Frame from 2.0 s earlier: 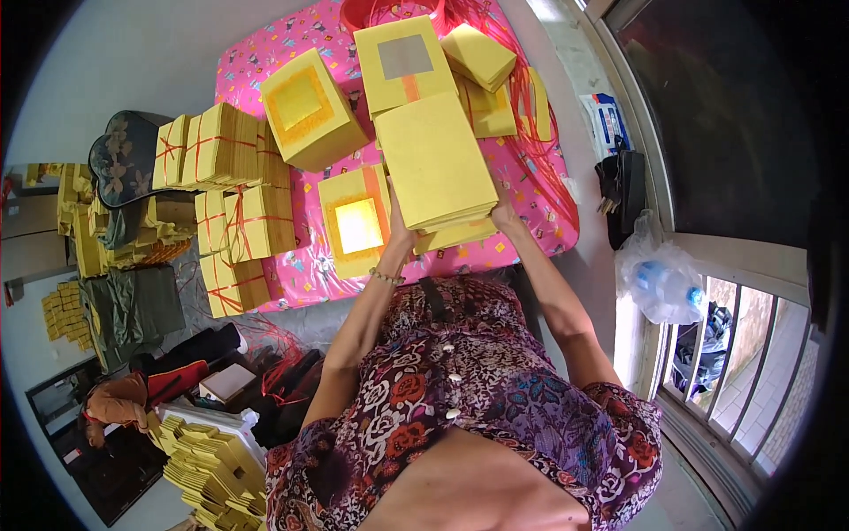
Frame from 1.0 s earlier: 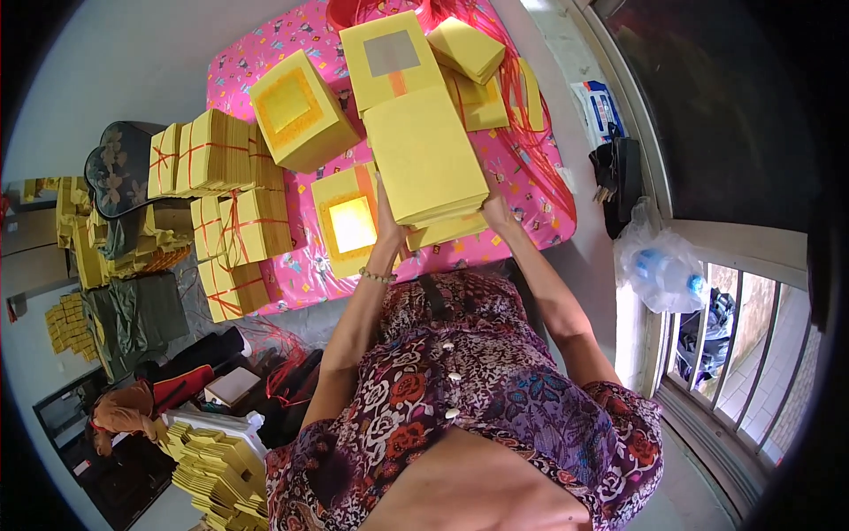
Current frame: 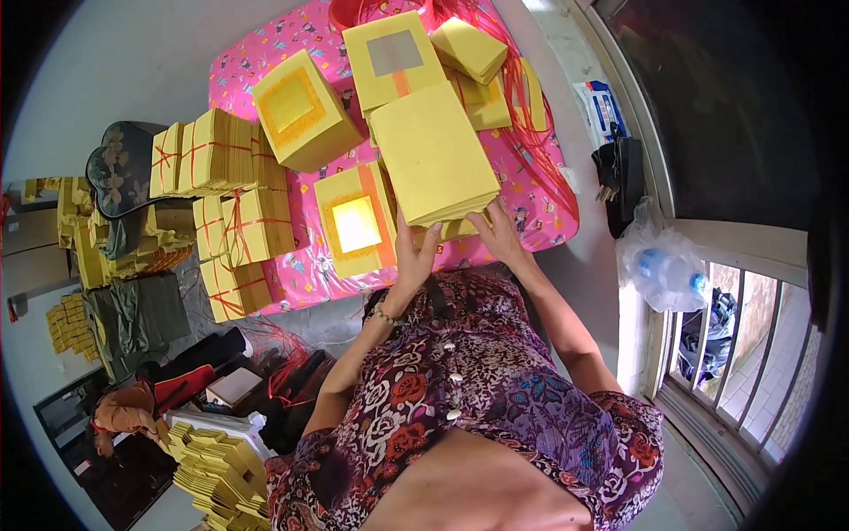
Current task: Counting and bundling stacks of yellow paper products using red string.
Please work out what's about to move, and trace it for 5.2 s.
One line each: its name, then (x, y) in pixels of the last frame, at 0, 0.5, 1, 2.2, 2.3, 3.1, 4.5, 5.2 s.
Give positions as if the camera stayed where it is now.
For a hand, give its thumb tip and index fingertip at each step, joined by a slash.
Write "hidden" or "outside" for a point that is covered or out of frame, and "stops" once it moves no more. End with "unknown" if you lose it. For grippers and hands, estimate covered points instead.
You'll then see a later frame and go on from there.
left hand: (437, 226)/(414, 198) (431, 223)/(410, 199) (373, 187)/(368, 159) (368, 108)/(398, 116) (368, 108)/(398, 116) (341, 156)/(372, 150) (379, 192)/(399, 180) (379, 161)/(402, 148)
right hand: (471, 215)/(477, 184) (472, 212)/(477, 187) (467, 218)/(477, 181) (462, 219)/(472, 181) (462, 219)/(472, 181) (461, 219)/(470, 181) (467, 170)/(459, 153) (450, 145)/(444, 132)

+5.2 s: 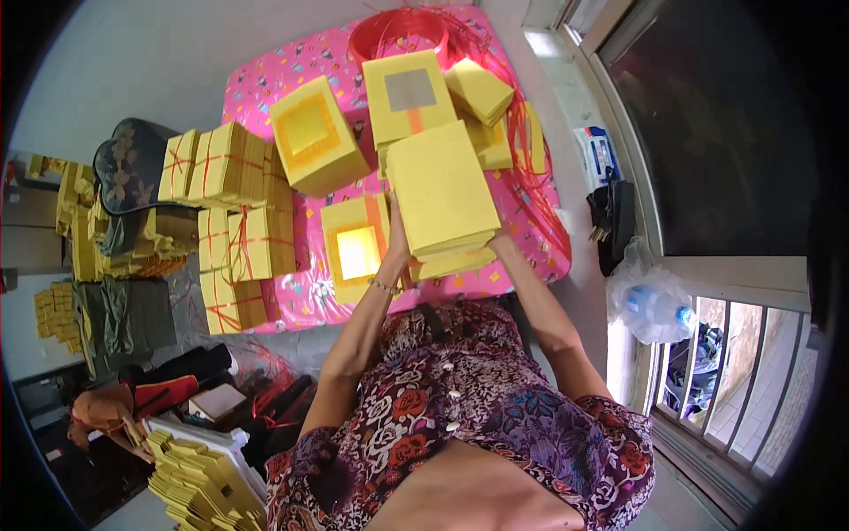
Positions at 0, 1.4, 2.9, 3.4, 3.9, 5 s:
length of red string: hidden (511, 111) (504, 99) (516, 163) (530, 141) (421, 137)
left hand: (391, 194)/(412, 183) (369, 228)/(382, 210) (360, 243)/(372, 227) (356, 251)/(366, 235) (354, 253)/(362, 240) (344, 133)/(391, 133)
right hand: (461, 182)/(454, 169) (505, 124)/(497, 127) (506, 94)/(502, 100) (514, 168)/(520, 177) (531, 140)/(533, 145) (472, 143)/(473, 131)

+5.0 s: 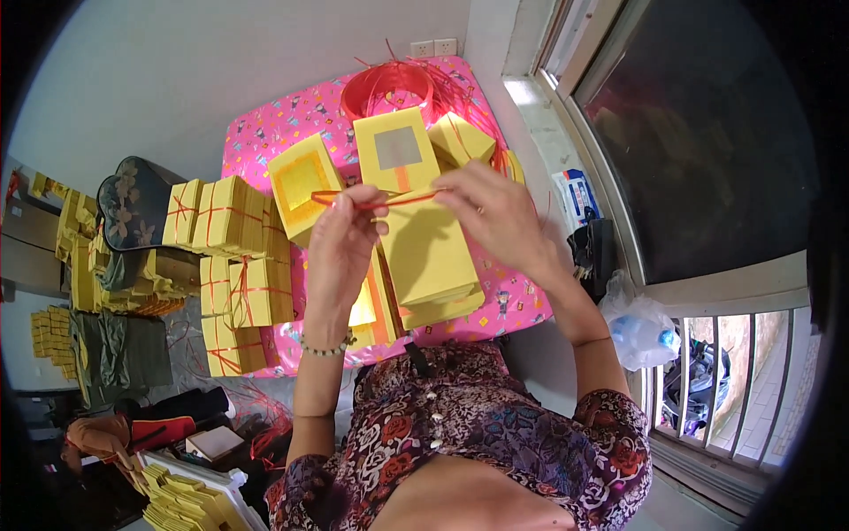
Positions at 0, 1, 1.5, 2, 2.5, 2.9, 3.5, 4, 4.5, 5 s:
stack of folded plain yellow paper: (428, 250) (428, 250) (428, 250) (422, 253) (423, 255) (429, 255) (421, 259) (415, 266) (395, 242) (412, 249)
length of red string: (402, 199) (416, 250) (428, 251) (439, 250) (436, 254) (436, 254) (427, 260) (422, 274) (447, 184) (399, 205)
left hand: (342, 197)/(378, 196) (357, 261)/(367, 253) (374, 265)/(386, 265) (399, 266)/(404, 280) (396, 266)/(400, 273) (392, 267)/(400, 274) (387, 272)/(401, 273) (378, 255)/(387, 252) (364, 220)/(379, 216) (362, 244)/(378, 239)
right hand: (444, 201)/(445, 191) (485, 222)/(474, 227) (474, 236)/(469, 244) (473, 244)/(465, 243) (468, 241)/(458, 243) (467, 240)/(460, 243) (460, 244)/(450, 249) (461, 226)/(450, 229) (445, 187)/(438, 187) (438, 210)/(435, 214)

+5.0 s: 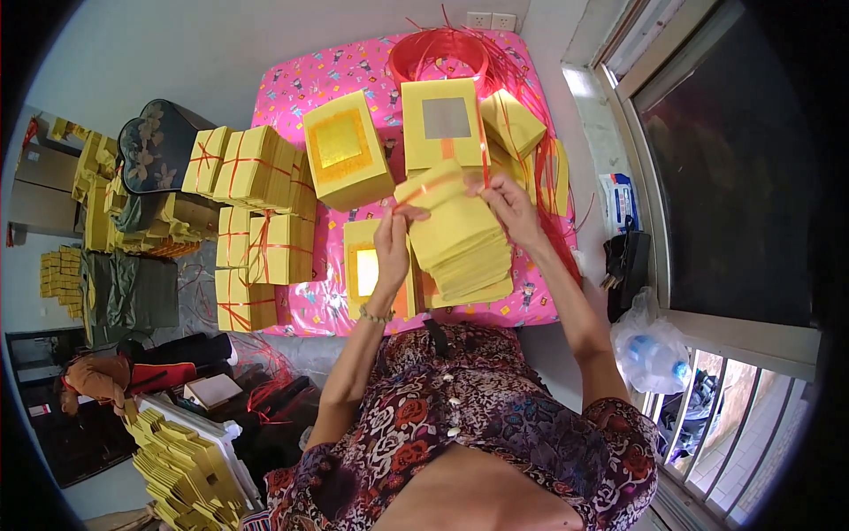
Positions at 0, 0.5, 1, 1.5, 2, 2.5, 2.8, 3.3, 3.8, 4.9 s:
stack of folded plain yellow paper: (454, 230) (463, 232) (472, 224) (472, 224) (472, 224) (468, 224) (469, 225) (468, 223) (457, 225) (450, 237)
length of red string: (444, 178) (475, 226) (479, 162) (475, 191) (483, 193) (474, 206) (474, 206) (466, 212) (457, 214) (450, 236)
left hand: (398, 214)/(416, 211) (435, 242)/(447, 238) (454, 191)/(461, 194) (480, 193)/(481, 197) (478, 196)/(483, 191) (455, 217)/(462, 213) (453, 215)/(461, 212) (451, 213)/(458, 212) (428, 165)/(430, 167) (385, 218)/(398, 211)
right hand: (485, 191)/(481, 195) (499, 186)/(494, 190) (501, 177)/(501, 176) (492, 191)/(489, 190) (498, 174)/(496, 183) (498, 183)/(496, 189) (524, 179)/(523, 182) (509, 283)/(500, 284) (492, 273)/(488, 274) (511, 245)/(508, 243)

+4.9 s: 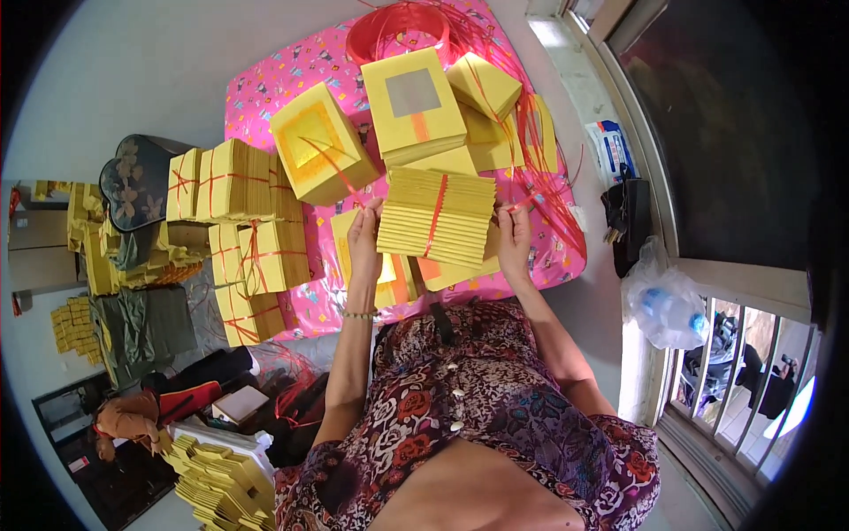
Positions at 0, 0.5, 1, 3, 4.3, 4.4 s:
length of red string: (436, 214) (438, 218) (446, 211) (483, 195) stops
left hand: (367, 207)/(379, 197) (380, 204)/(387, 192) (383, 181)/(393, 173) (487, 194)/(490, 200) (480, 209)/(487, 200) (476, 212)/(481, 203)
right hand: (502, 213)/(499, 211) (501, 193)/(498, 198) (496, 173)/(492, 174) (506, 197)/(505, 193) stops

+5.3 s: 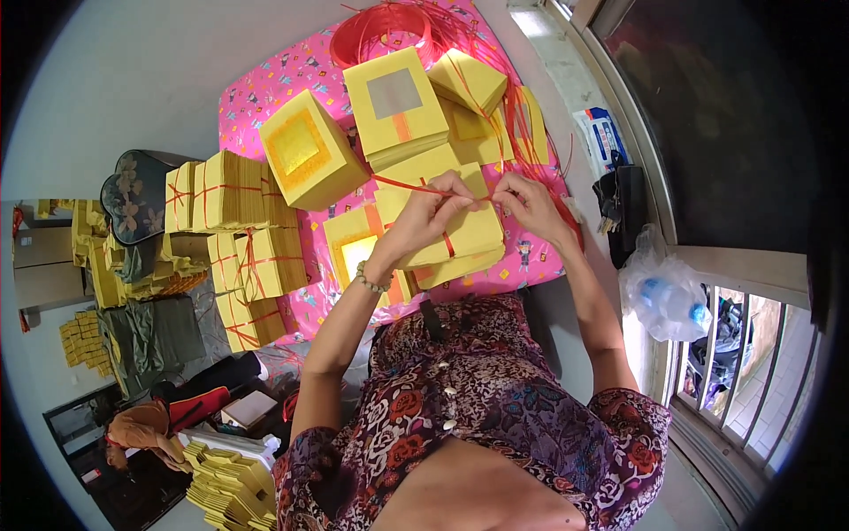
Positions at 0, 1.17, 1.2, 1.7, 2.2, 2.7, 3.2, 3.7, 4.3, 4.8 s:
length of red string: (471, 199) (473, 196) (472, 196) (467, 216) (464, 197) (462, 202) (462, 200) (449, 223) (425, 224) (427, 225)
left hand: (468, 202)/(470, 203) (470, 188)/(466, 195) (469, 188)/(466, 195) (462, 198)/(471, 195) (464, 198)/(470, 192) (449, 211)/(443, 206) (439, 218)/(434, 201) (414, 234)/(388, 205) (411, 249)/(360, 224) (411, 234)/(371, 210)
right hand: (499, 196)/(502, 194) (486, 195)/(496, 189) (487, 200)/(497, 194) (501, 190)/(500, 183) (481, 188)/(475, 184) (489, 192)/(491, 182) (486, 187)/(487, 177) (475, 218)/(482, 177) (471, 224)/(490, 179) (471, 226)/(477, 182)

